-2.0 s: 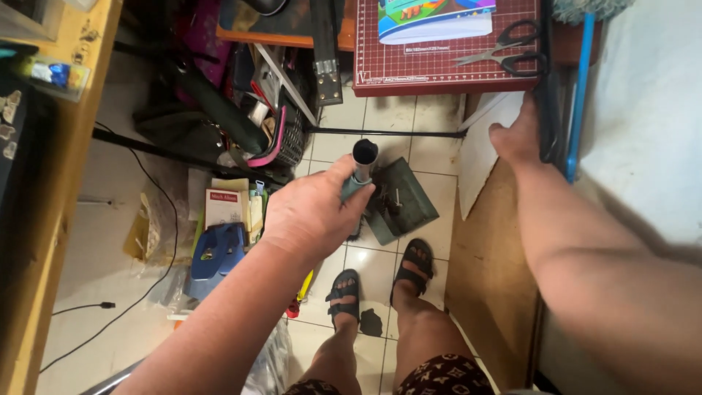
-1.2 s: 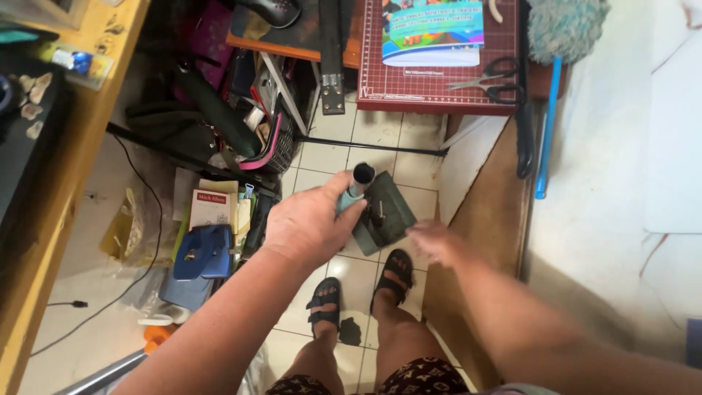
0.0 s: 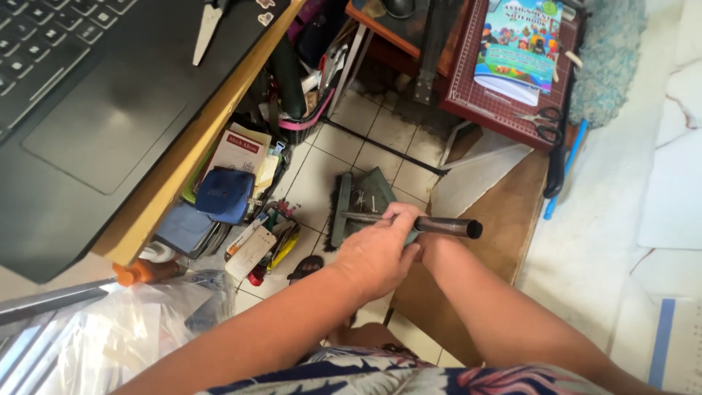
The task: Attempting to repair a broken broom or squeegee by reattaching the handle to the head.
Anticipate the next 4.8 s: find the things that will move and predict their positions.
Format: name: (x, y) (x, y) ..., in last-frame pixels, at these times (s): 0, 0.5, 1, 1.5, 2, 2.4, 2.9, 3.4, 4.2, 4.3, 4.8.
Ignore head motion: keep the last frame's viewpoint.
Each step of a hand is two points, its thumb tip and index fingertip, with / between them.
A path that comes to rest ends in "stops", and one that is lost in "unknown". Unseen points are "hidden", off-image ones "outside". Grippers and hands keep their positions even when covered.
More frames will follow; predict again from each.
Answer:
green long-handled dustpan: (371, 197) (384, 241) (453, 324) (481, 360) outside outside outside outside (467, 340) (475, 339) (479, 307)
green broom with metal handle: (378, 219) (402, 260) (462, 338) (488, 374) outside outside outside outside (471, 331) (476, 320) (469, 278)
left hand: (416, 250)/(407, 222) (417, 301)/(419, 260) (468, 389)/(482, 332) outside/(513, 374) outside outside outside outside (464, 360)/(469, 317) (469, 346)/(472, 304) (463, 299)/(463, 263)
right hand: (387, 212)/(383, 224) (381, 259)/(373, 262) (433, 310)/(404, 315) (449, 335)/(420, 340) (447, 377)/(424, 380) outside (423, 383)/(406, 386) (415, 369)/(399, 373) (499, 340)/(485, 344) (512, 337)/(502, 338) (534, 337)/(510, 352)

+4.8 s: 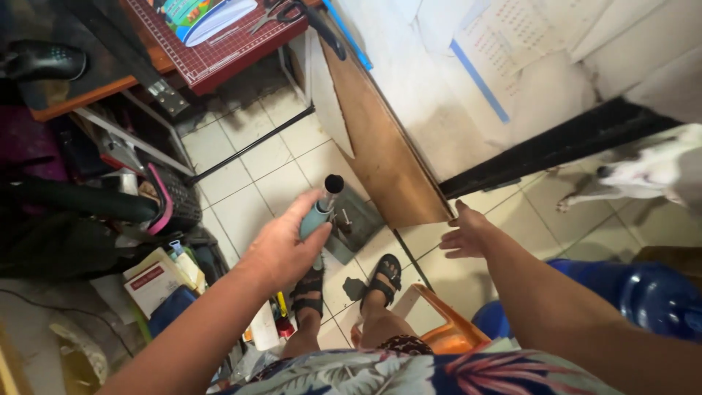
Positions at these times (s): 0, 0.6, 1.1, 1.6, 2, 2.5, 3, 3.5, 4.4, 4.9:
green long-handled dustpan: (351, 224) (334, 187) (330, 194) (335, 209) (328, 206) (357, 217) (396, 211) (398, 249) (438, 231) (429, 243)
green broom with metal handle: (326, 204) (307, 189) (311, 197) (313, 204) (339, 217) (374, 232) (406, 240) (421, 260) (437, 327) (414, 361)
brown plywood board: (382, 148) (374, 131) (364, 123) (457, 162) stops
left hand: (327, 229)/(318, 193) (315, 212)/(304, 177) (314, 223)/(306, 186) (316, 232)/(308, 194) (338, 245)/(333, 203) (366, 256)/(366, 217) (415, 260)/(409, 242) (384, 228)/(408, 210) (435, 219)/(462, 219) (456, 228)/(476, 222)
right hand: (459, 202)/(452, 226) (432, 180)/(419, 201) (418, 155)/(413, 168) (340, 235)/(336, 260) (341, 197)/(331, 237) (373, 224)/(361, 239) (405, 240)/(400, 243) (436, 284)/(427, 281) outside/(429, 377) outside

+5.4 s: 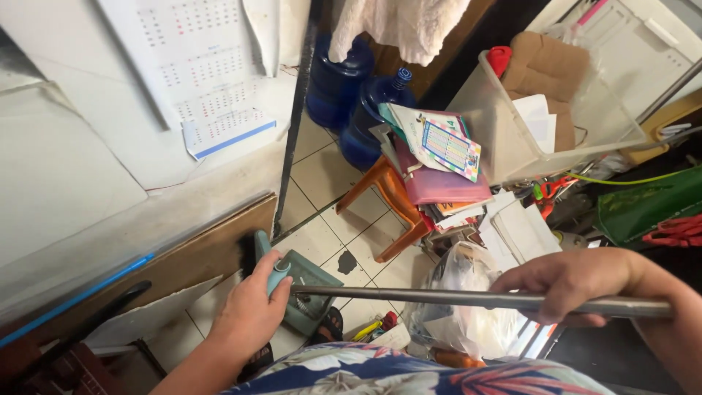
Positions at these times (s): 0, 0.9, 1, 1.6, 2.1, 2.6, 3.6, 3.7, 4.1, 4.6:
green long-handled dustpan: (304, 294) (302, 298) (302, 296) (297, 274) (291, 266) (296, 267) (297, 268) (300, 267) (298, 271) (327, 237)
green broom with metal handle: (428, 296) (482, 269) (467, 272) (388, 256) (359, 272) (359, 269) (374, 284) (390, 279) (363, 302) (391, 225)
left hand: (287, 280)/(275, 253) (293, 276)/(286, 249) (294, 274)/(286, 248) (284, 264)/(275, 239) (279, 242)/(271, 225) (284, 244)/(273, 224) (285, 243)/(278, 224) (288, 245)/(280, 226) (287, 247)/(278, 227) (329, 236)/(325, 216)
right hand: (547, 324)/(494, 303) (564, 311)/(522, 281) (535, 308)/(502, 284) (392, 279)/(394, 282) (369, 300)/(368, 292) (368, 299)/(371, 287) (408, 333)/(400, 308) (403, 316)/(401, 295) (388, 337)/(384, 320) (391, 247)/(387, 246)

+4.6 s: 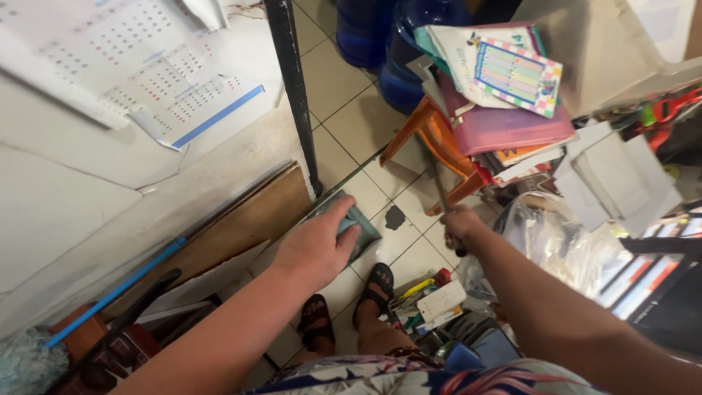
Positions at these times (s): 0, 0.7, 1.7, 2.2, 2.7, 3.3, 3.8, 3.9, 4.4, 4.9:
green long-handled dustpan: (353, 229) (373, 219) (383, 254) (373, 288) (374, 287) (380, 294) (380, 295) (379, 296) (377, 294) (381, 286)
green broom with metal handle: (440, 192) (425, 196) (423, 236) (446, 291) (403, 302) (395, 304) (415, 299) (402, 308) (421, 288) (422, 299)
left hand: (356, 229)/(351, 201) (368, 213)/(362, 188) (378, 231)/(372, 204) (371, 267)/(373, 238) (375, 257)/(377, 230) (380, 265)/(382, 237) (381, 267)/(382, 239) (379, 268)/(382, 238) (379, 263)/(381, 234) (375, 257)/(376, 227)
right hand: (440, 219)/(435, 217) (424, 217)/(425, 217) (425, 262)/(419, 264) (440, 328)/(439, 321) (415, 345)/(410, 333) (408, 348)/(404, 337) (418, 342)/(416, 326) (409, 343)/(405, 329) (424, 326)/(423, 311) (433, 337)/(429, 323)

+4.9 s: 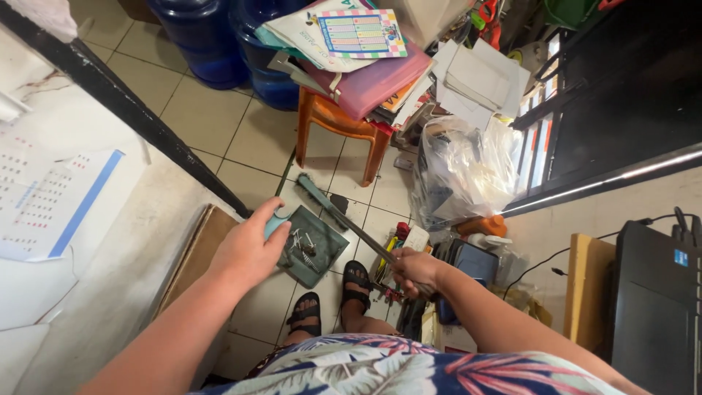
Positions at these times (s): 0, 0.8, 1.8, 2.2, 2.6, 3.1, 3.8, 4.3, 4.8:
green long-handled dustpan: (308, 247) (306, 208) (301, 205) (272, 185) (254, 159) (224, 154) (243, 127) (243, 118) (243, 109)
green broom with metal handle: (370, 241) (330, 203) (280, 178) (245, 138) (223, 109) (196, 107) (188, 60) (192, 57) (197, 53)
left hand: (287, 226)/(279, 201) (330, 233)/(318, 198) (286, 190)/(277, 164) (253, 150)/(242, 122) (227, 115)/(218, 83) (196, 89)/(180, 63) (172, 36)/(150, 28) unknown
right hand: (393, 265)/(386, 257) (341, 196)/(339, 204) (342, 180)/(336, 191) (352, 186)/(348, 192) (352, 187)/(349, 194) (335, 192)/(340, 200) (375, 173)/(368, 179) (365, 162)/(359, 169) (356, 151)/(353, 162)

